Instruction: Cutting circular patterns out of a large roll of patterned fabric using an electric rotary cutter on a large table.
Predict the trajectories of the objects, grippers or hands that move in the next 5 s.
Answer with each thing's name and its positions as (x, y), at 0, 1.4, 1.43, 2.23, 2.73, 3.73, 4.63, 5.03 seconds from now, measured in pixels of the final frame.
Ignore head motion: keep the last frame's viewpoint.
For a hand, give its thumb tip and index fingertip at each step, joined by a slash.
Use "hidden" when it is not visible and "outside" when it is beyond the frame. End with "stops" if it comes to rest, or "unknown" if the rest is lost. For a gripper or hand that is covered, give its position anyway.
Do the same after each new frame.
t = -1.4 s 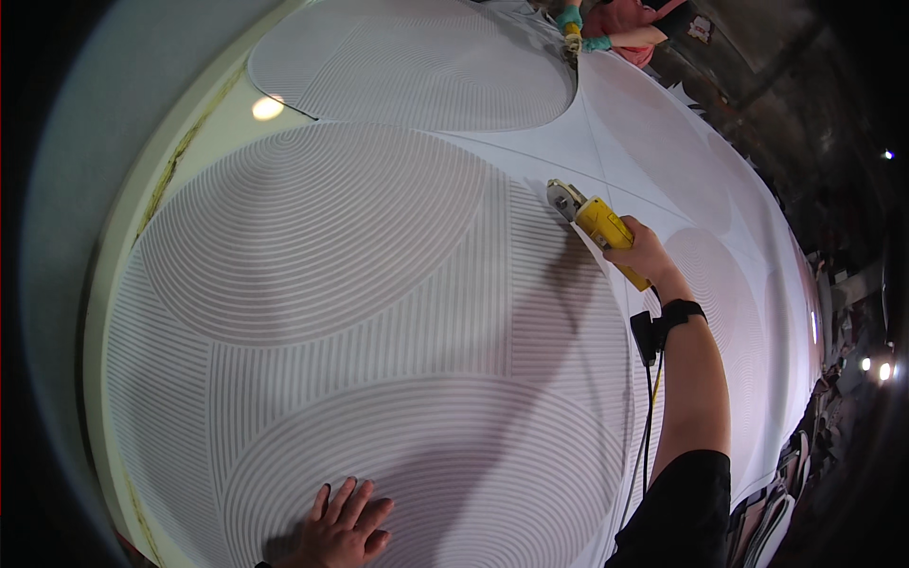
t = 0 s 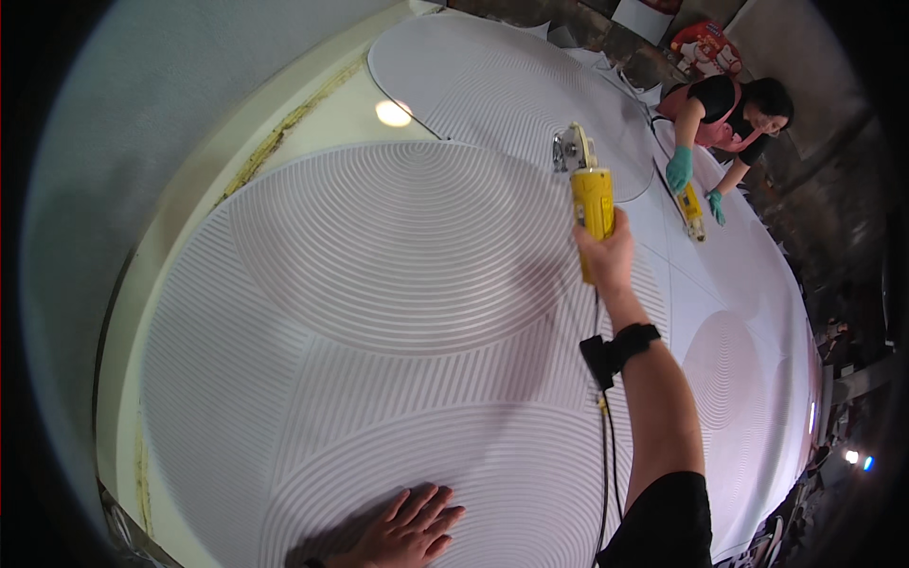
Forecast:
yellow electric rotary cutter: (591, 199) outside outside outside outside (683, 567) (707, 526) (719, 505)
power cord with yellow tape: (601, 402) (601, 402) (601, 402) outside outside outside (627, 565) (652, 555)
left hand: (449, 538)/(454, 508) outside outside outside outside outside outside outside

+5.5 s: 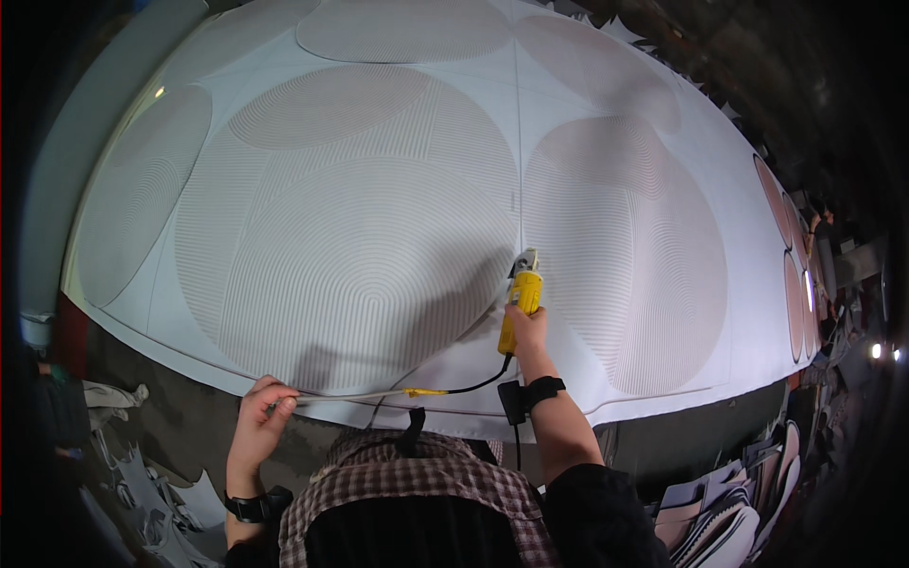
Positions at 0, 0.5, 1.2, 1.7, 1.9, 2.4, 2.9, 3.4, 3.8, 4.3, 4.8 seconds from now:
yellow electric rotary cutter: (524, 294) (531, 260) (531, 205) (538, 187) (537, 186) (539, 184) (538, 176) (535, 170) (528, 164) (547, 172) (614, 312)
power cord with yellow tape: (419, 392) (453, 326) (476, 248) (496, 235) (508, 257) (555, 290) (589, 288) (614, 273) (619, 270) (617, 301) (590, 413)
left hand: (294, 402)/(294, 398) (331, 369)/(333, 364) (378, 291)/(380, 285) (389, 269)/(398, 259) (407, 276)/(417, 266) (478, 319)/(485, 312) (527, 353)/(530, 345) (567, 356)/(570, 349) (584, 354)/(586, 343) (568, 374)/(573, 368) (529, 450)/(530, 443)
right hand: (507, 306)/(522, 306) (519, 275)/(536, 272) (526, 223)/(542, 220) (539, 204)/(553, 198) (540, 204)/(553, 196) (547, 205)/(554, 184) (549, 198)/(551, 170) (550, 189)/(549, 161) (547, 185)/(546, 153) (552, 201)/(559, 172) (615, 334)/(617, 309)

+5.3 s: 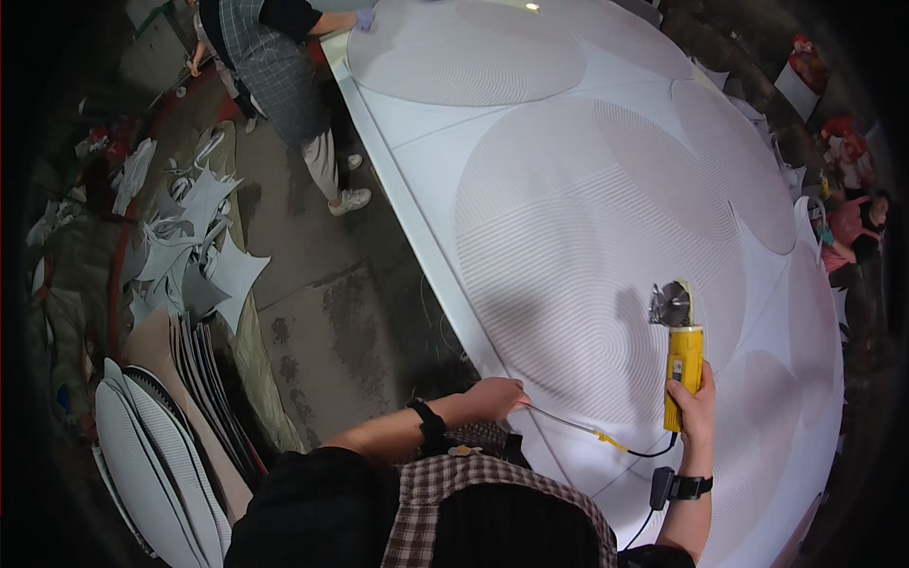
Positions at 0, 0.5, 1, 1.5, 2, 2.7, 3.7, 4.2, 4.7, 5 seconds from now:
yellow electric rotary cutter: (685, 358) (649, 384) (655, 426) (650, 407) (641, 391) (595, 355) (566, 301) (553, 274) (546, 228) (542, 201)
power cord with yellow tape: (608, 440) (580, 479) (458, 296) stops
left hand: (521, 408)/(526, 406) (442, 410)/(453, 400) (405, 375)/(411, 365) (413, 402)/(417, 387) (411, 404)/(413, 386) (418, 388)/(419, 371) (198, 176)/(153, 139) (256, 260)/(227, 231) (218, 225)/(200, 204) (227, 203)/(211, 183)
right hand: (672, 386)/(686, 363) (649, 418)/(661, 391) (655, 458)/(672, 430) (658, 438)/(668, 408) (656, 420)/(659, 386) (602, 388)/(611, 354) (563, 331)/(584, 307) (545, 296)/(569, 282) (531, 247)/(555, 246) (525, 216)/(548, 219)

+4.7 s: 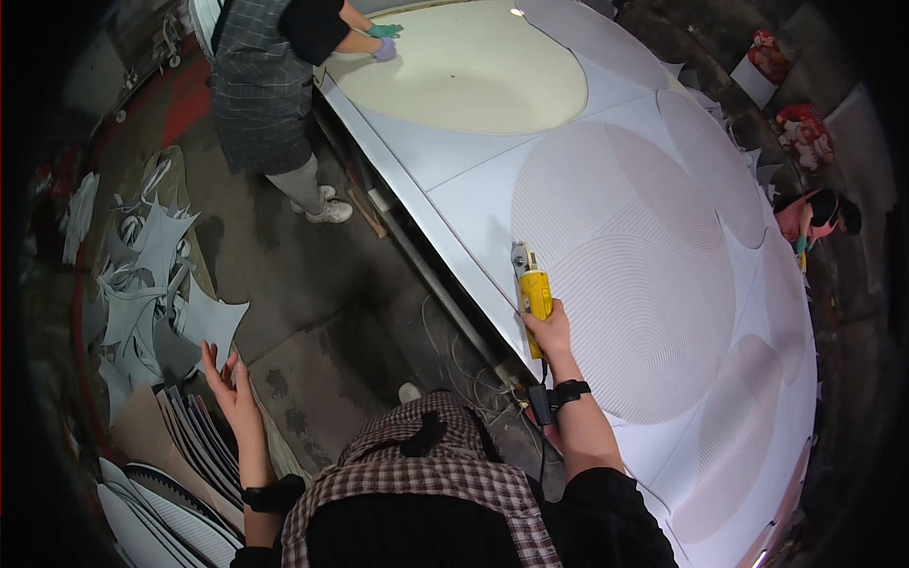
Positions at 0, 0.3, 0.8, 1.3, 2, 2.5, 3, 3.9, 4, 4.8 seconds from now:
yellow electric rotary cutter: (534, 294) (528, 266) (521, 234) (527, 206) (528, 206) (526, 204) (530, 210) (536, 217) (536, 217) (571, 200)
left hand: (237, 365)/(204, 343) (234, 335)/(204, 312) (314, 208)/(302, 171) (376, 158)/(380, 130) (421, 37)/outside (417, 44)/(417, 8) (412, 87)/(418, 60) (408, 166)/(420, 146) (408, 168)/(420, 148) (386, 170)/(396, 154)
right hand: (524, 315)/(542, 307) (515, 285)/(534, 280) (507, 243)/(521, 247) (513, 212)/(526, 221) (510, 209)/(525, 221) (510, 208)/(524, 221) (512, 211)/(528, 225) (516, 214)/(531, 229) (517, 214)/(531, 229) (560, 190)/(563, 205)

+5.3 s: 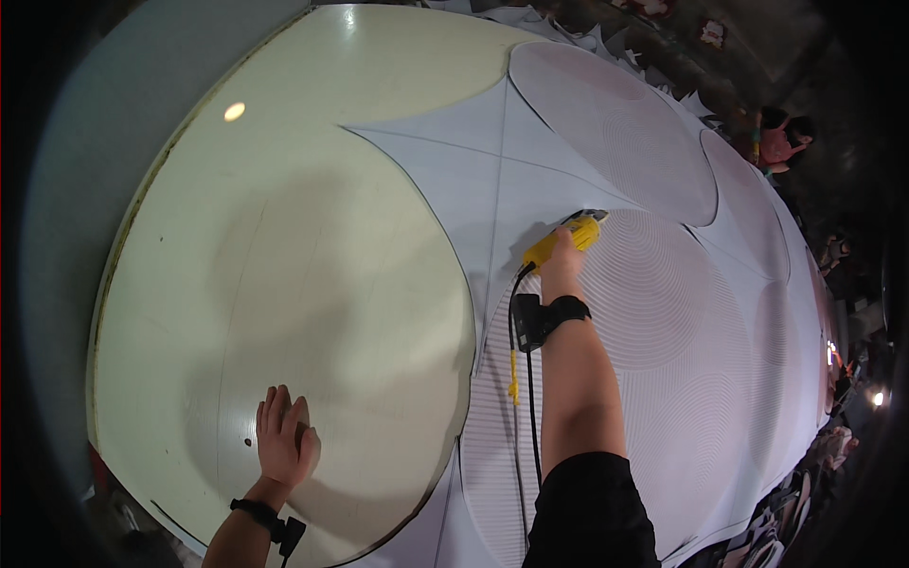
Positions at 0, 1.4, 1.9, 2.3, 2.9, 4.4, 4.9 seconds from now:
yellow electric rotary cutter: (568, 237) (614, 330) outside outside outside outside outside
power cord with yellow tape: (513, 383) (513, 383) (513, 383) (513, 383) (513, 383) outside (614, 563)
pointed white fabric offcut: (438, 542) (438, 542) (438, 542) (414, 567) (349, 536) (363, 532) (363, 532)
left hand: (308, 433)/(297, 402) (292, 431)/(285, 401) (321, 415)/(317, 396) (391, 456)/(379, 431) (305, 476)/(291, 450) outside outside
right hand: (555, 228)/(558, 236) (611, 329)/(616, 325) outside outside outside outside outside

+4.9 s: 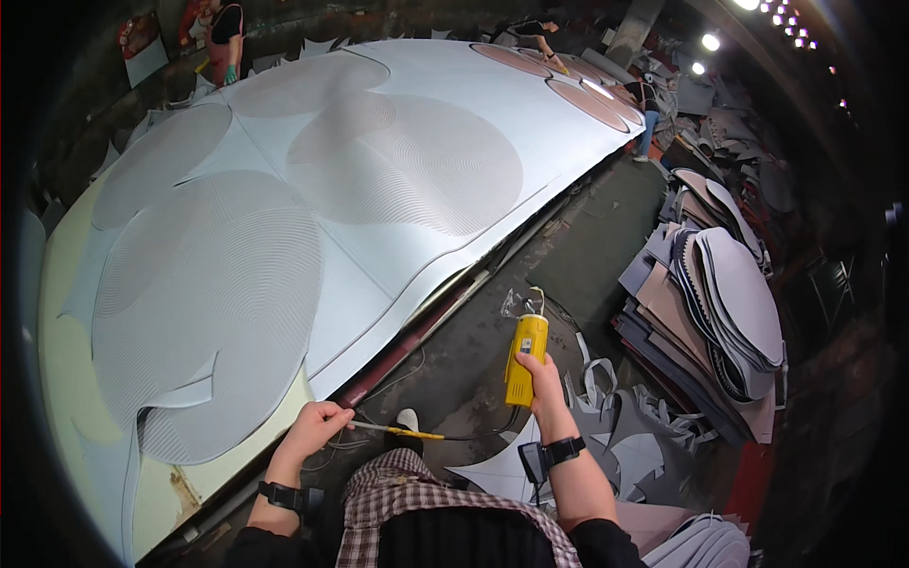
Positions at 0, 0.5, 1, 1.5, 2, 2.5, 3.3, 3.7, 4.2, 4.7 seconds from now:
yellow electric rotary cutter: (527, 349) (546, 258) (546, 239) (535, 217) (534, 191) (523, 164) (513, 165) stops
power cord with yellow tape: (403, 432) (497, 335) (525, 304) (503, 268) (508, 240) (528, 190) (539, 200) (537, 198) (538, 195) (545, 198)
left hand: (350, 414)/(348, 427) (461, 315)/(460, 320) (496, 271)/(495, 276) (474, 232)/(476, 239) (490, 216)/(491, 220) (518, 166)/(517, 168) (545, 194)/(541, 196) (542, 200)/(539, 202) (540, 202)/(540, 203) (553, 219)/(553, 216)
right hand: (519, 355)/(522, 350) (541, 267)/(553, 265) (547, 248)/(555, 245) (530, 222)/(537, 225) (527, 194)/(536, 198) (521, 168)/(526, 169) (515, 172)/(517, 168) (518, 170)/(516, 165) (518, 170)/(512, 158) (520, 167)/(509, 154)

